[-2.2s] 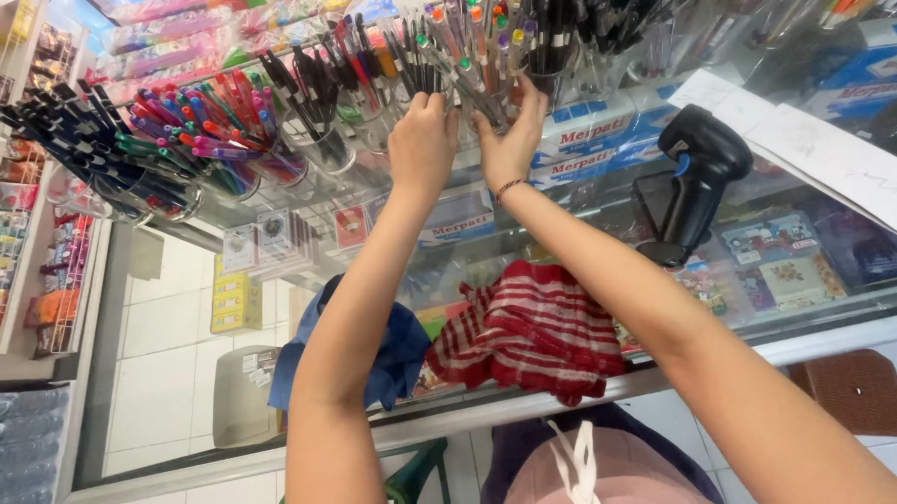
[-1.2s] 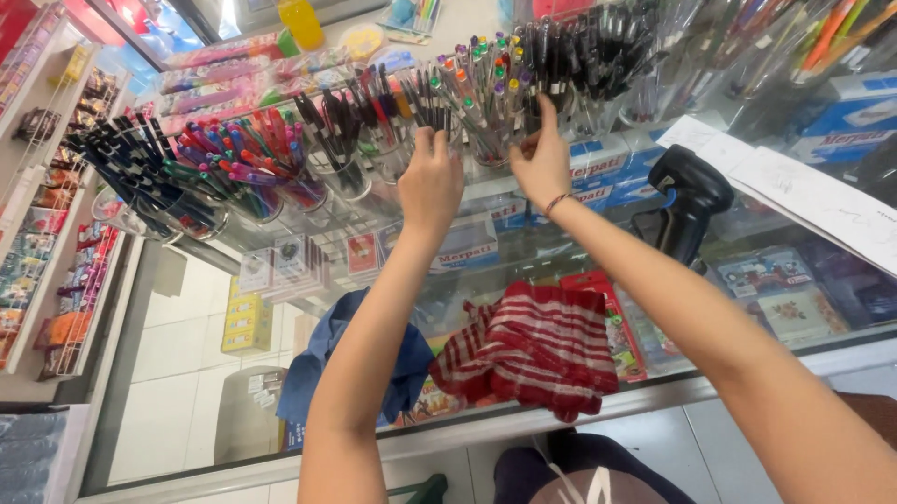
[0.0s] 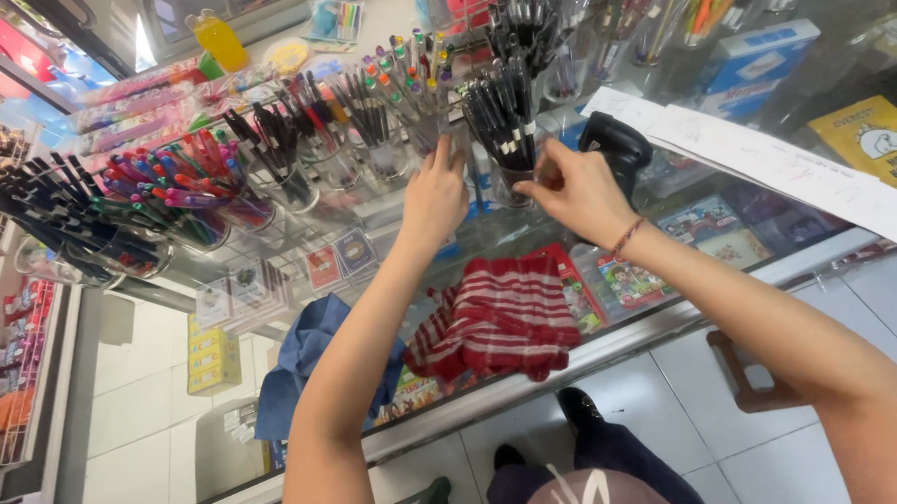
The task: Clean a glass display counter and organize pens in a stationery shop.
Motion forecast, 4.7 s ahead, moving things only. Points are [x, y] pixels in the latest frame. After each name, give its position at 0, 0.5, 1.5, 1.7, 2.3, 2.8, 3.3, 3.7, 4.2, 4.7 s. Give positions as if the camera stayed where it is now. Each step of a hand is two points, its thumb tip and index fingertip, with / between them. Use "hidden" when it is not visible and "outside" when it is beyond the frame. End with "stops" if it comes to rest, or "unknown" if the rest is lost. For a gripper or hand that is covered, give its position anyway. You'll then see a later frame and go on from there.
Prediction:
blue cloth: [308, 364] [308, 364] [308, 364] [308, 364] [308, 364] [308, 364] [329, 376] [504, 305] outside [739, 124]
red striped cloth: [498, 319] [498, 319] [498, 319] [498, 319] [498, 319] [498, 319] [498, 319] [529, 337] [858, 226] [801, 207]
black barcode scanner: [619, 154] [619, 154] [619, 154] [619, 154] [619, 154] [625, 219] [596, 222] [771, 208] outside [885, 162]
glass of thick black pens with white labels: [507, 143] [672, 54] [750, 68] [769, 71] [800, 66] stops
glass packed with black pens: [526, 49] [526, 49] [611, 49] [697, 60] [738, 59] stops
left hand: [455, 190]/[457, 149] [500, 147]/[509, 102] [616, 94]/[614, 74] [700, 107]/[687, 90] [728, 100]/[716, 91] [650, 153]/[663, 107] [330, 382]/[302, 373] [515, 337]/[483, 300] outside/[869, 119] [714, 175]/[706, 131]
right hand: [520, 188]/[548, 175] [682, 107]/[712, 98] [753, 114]/[779, 112] [770, 113]/[799, 112] [789, 110]/[830, 80] [704, 181]/[716, 145] [622, 230]/[578, 221] [795, 251]/[733, 224] outside [872, 189]/[865, 155]

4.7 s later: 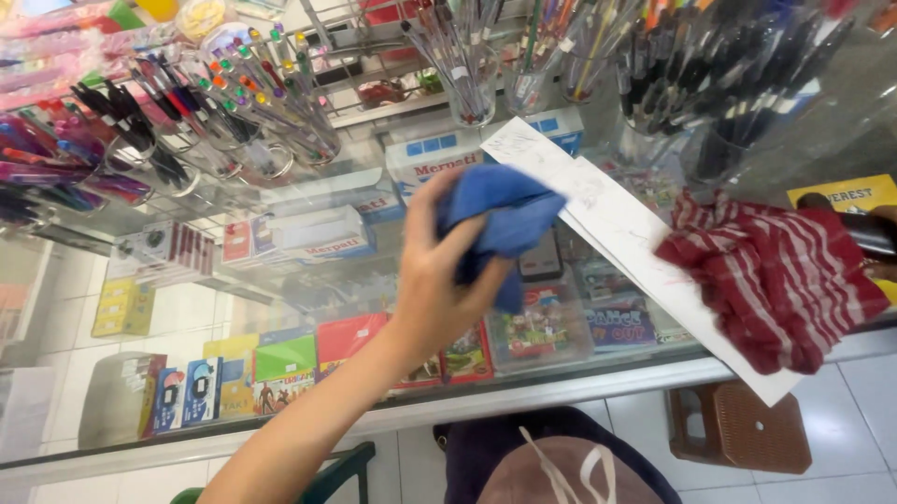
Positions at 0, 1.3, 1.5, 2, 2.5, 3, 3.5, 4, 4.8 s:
blue cloth: [502, 221] [372, 132] [378, 122] [407, 343] [378, 164] [405, 284] [302, 438] [400, 405] [299, 216]
left hand: [506, 262]/[498, 211] [387, 163]/[384, 126] [390, 143]/[385, 113] [390, 394]/[403, 351] [390, 187]/[392, 150] [407, 322]/[411, 296] [284, 478]/[280, 456] [369, 468]/[375, 422] [321, 243]/[320, 228]
right hand: [841, 258]/[847, 216] [415, 160]/[392, 126] [416, 149]/[394, 114] [462, 399]/[428, 354] [424, 185]/[398, 156] [460, 329]/[429, 295] [348, 485]/[316, 450] [457, 457]/[429, 425] [357, 229]/[328, 209]

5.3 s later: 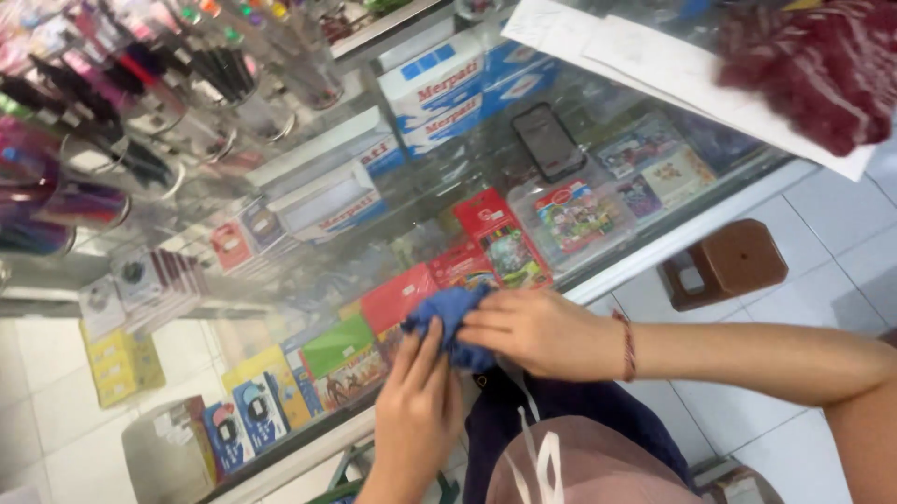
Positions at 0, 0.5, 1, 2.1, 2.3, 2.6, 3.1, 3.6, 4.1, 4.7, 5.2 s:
blue cloth: [451, 322] [739, 256] outside hidden hidden hidden hidden hidden hidden hidden hidden
red striped cloth: [813, 70] [813, 70] [824, 60] [532, 210] [536, 247] [469, 189] [383, 59] [409, 88] [456, 230] [427, 316] [462, 329]
left hand: [451, 373]/[446, 351] [635, 267]/[647, 200] [817, 116]/[840, 68] [499, 259]/[546, 203] [543, 276]/[507, 195] [478, 208]/[446, 156] [387, 71]/[369, 33] [416, 116]/[402, 73] [463, 265]/[438, 218] [441, 360]/[414, 308] [494, 393]/[456, 335]
right hand: [503, 339]/[466, 323] [710, 290]/[716, 236] outside [544, 108]/[510, 146] [560, 235]/[520, 176] [500, 212]/[468, 161] [399, 78]/[381, 29] [438, 114]/[415, 69] [487, 259]/[456, 209] [470, 344]/[426, 294] [513, 383]/[471, 321]

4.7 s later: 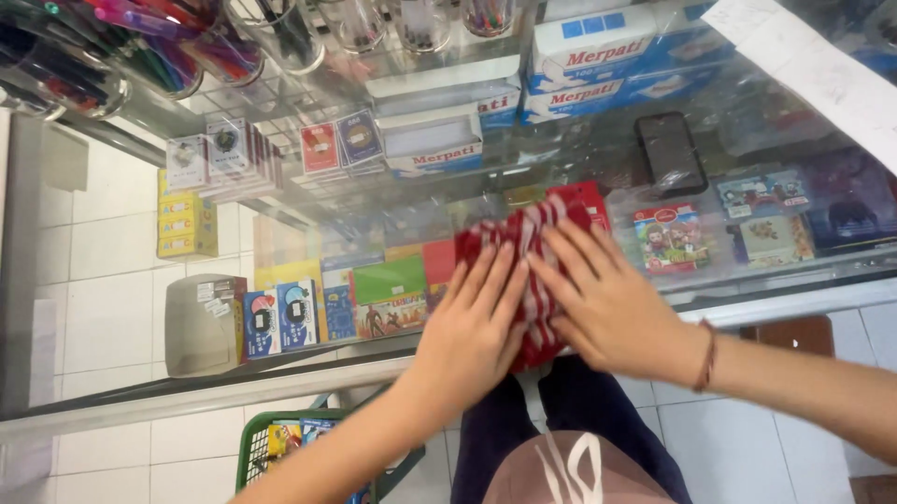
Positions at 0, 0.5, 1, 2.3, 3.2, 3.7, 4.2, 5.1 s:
blue cloth: hidden hidden hidden outside outside outside outside [818, 352]
red striped cloth: [530, 277] [554, 305] [623, 314] outside outside outside outside hidden
left hand: [521, 326]/[520, 264] [558, 380]/[549, 308] [599, 374]/[616, 327] outside outside outside outside [785, 376]/[782, 334]
right hand: [554, 322]/[535, 255] [574, 378]/[563, 301] [633, 347]/[633, 319] outside outside outside outside outside

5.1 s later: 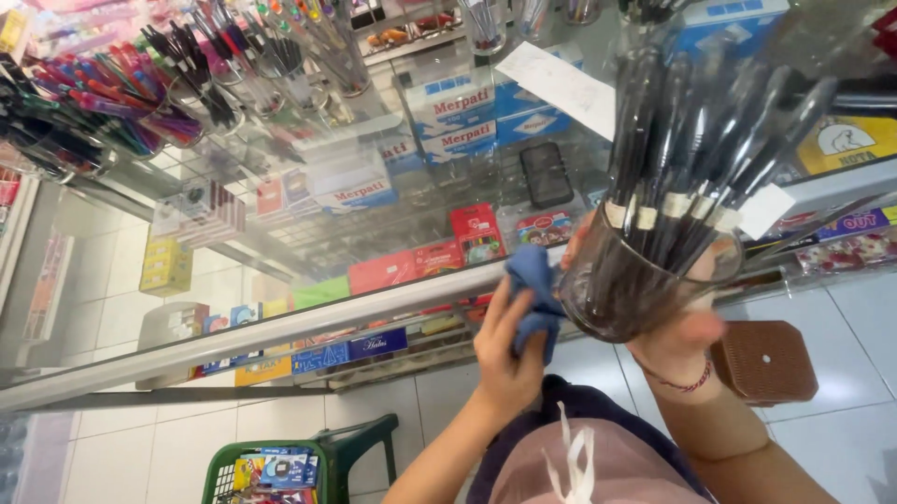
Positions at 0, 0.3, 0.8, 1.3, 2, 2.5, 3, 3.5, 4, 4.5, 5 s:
blue cloth: [533, 297] [522, 291] [474, 347] [470, 339] [451, 219] [392, 279] [443, 282] [376, 328] [425, 352] [362, 388] [406, 327]
glass of thick black pens with white labels: [666, 224] [630, 241] [528, 266] [477, 270] [483, 271] [481, 274] [487, 236] [460, 237] [418, 269] [419, 287] [450, 295]
left hand: [536, 325]/[527, 292] [533, 303]/[541, 283] [519, 363]/[459, 294] [472, 292]/[442, 260] [443, 269]/[456, 255] [391, 306]/[408, 252] [403, 272]/[427, 259] [377, 340]/[383, 281] [378, 313]/[404, 284] [340, 360]/[367, 321] [364, 323]/[390, 304]
right hand: [742, 296]/[605, 217] [536, 310]/[559, 260] [496, 337]/[524, 231] [490, 360]/[474, 239] [510, 312]/[472, 226] [467, 332]/[471, 217] [449, 303]/[442, 237] [444, 315]/[460, 244] [472, 315]/[459, 221] [390, 359]/[394, 268] [398, 361]/[439, 267]

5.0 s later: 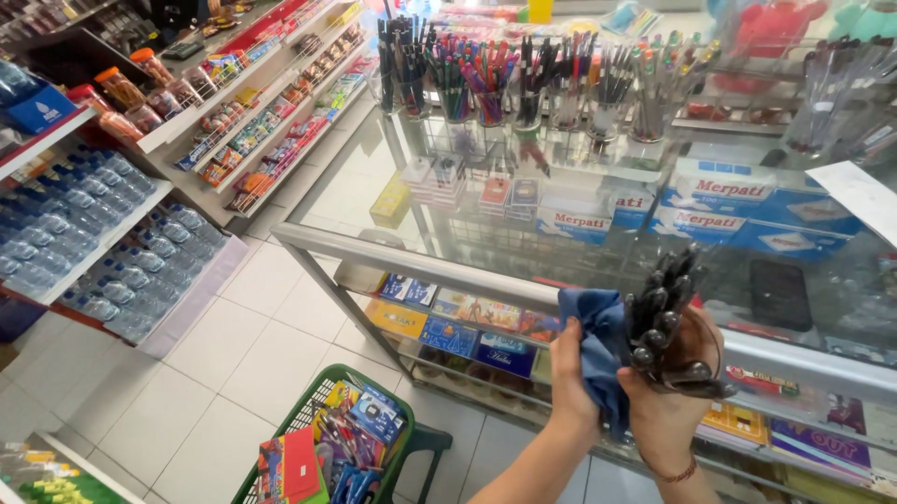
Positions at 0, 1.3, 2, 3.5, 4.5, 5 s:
blue cloth: [600, 347] [686, 259] [725, 286] stops
red striped cloth: hidden outside outside outside [499, 397] [465, 413]
glass of thick black pens with white labels: [676, 339] outside outside [894, 471] [564, 365] [570, 393]
left hand: [566, 323]/[587, 322] [712, 273]/[675, 240] outside [809, 497]/[752, 402] [542, 430]/[511, 355] [469, 430]/[501, 360]
right hand: [611, 363]/[685, 310] outside outside outside/[813, 433] [619, 401]/[611, 358] [621, 421]/[563, 349]

